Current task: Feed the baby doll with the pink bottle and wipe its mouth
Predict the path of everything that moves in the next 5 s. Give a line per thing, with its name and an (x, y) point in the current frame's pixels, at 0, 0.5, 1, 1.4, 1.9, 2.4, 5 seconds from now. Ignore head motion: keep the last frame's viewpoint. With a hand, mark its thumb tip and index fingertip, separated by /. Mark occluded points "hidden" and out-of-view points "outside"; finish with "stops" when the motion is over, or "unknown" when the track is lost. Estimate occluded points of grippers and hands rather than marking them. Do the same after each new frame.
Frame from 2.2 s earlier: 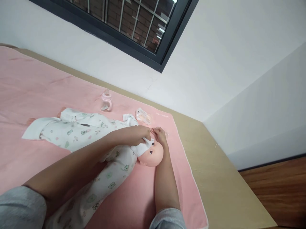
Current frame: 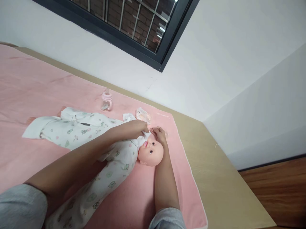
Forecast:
pink baby bottle: (107, 101) (107, 101) (107, 101) (107, 101) (107, 101) (107, 101) (113, 96)
white wipe: hidden (145, 132) (145, 125) (148, 123) (156, 123) (147, 107) (147, 114)
right hand: (153, 128)/(156, 129) (154, 127)/(157, 127) (151, 127)/(151, 117) (150, 122)/(154, 121) (160, 120)/(160, 115) (151, 107)/(153, 105) (152, 128)/(152, 125)

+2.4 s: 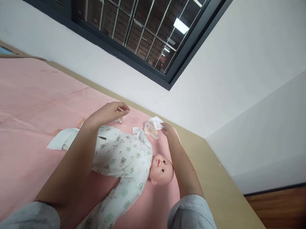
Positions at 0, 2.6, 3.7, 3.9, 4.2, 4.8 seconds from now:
pink baby bottle: (120, 117) (127, 111) (139, 120) (144, 125) (147, 139) (150, 152)
white wipe: (156, 123) (156, 130) stops
left hand: (129, 112)/(129, 112) (131, 113)/(129, 104) (141, 127)/(144, 110) (145, 133)/(150, 122) (146, 144)/(155, 135) (144, 149)/(157, 151)
right hand: (160, 124)/(162, 121) (160, 144)/(160, 142) stops

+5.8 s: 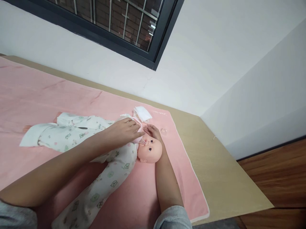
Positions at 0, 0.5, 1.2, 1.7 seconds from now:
pink baby bottle: (137, 135) (137, 135) (133, 131) (122, 109)
left hand: (131, 132)/(141, 134) (131, 132)/(142, 134) (126, 129)/(137, 128) (121, 113)/(123, 102)

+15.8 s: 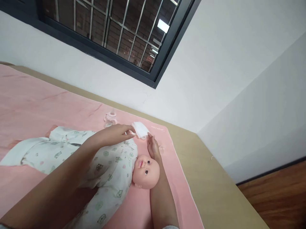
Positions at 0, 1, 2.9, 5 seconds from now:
white wipe: (140, 129) (147, 145) (138, 160) hidden
left hand: (135, 134)/(135, 134) (148, 148)/(142, 146) (127, 154)/(131, 159) unknown
right hand: (154, 134)/(148, 133) (153, 138)/(156, 133) (146, 144)/(145, 143) (146, 144)/(145, 143)

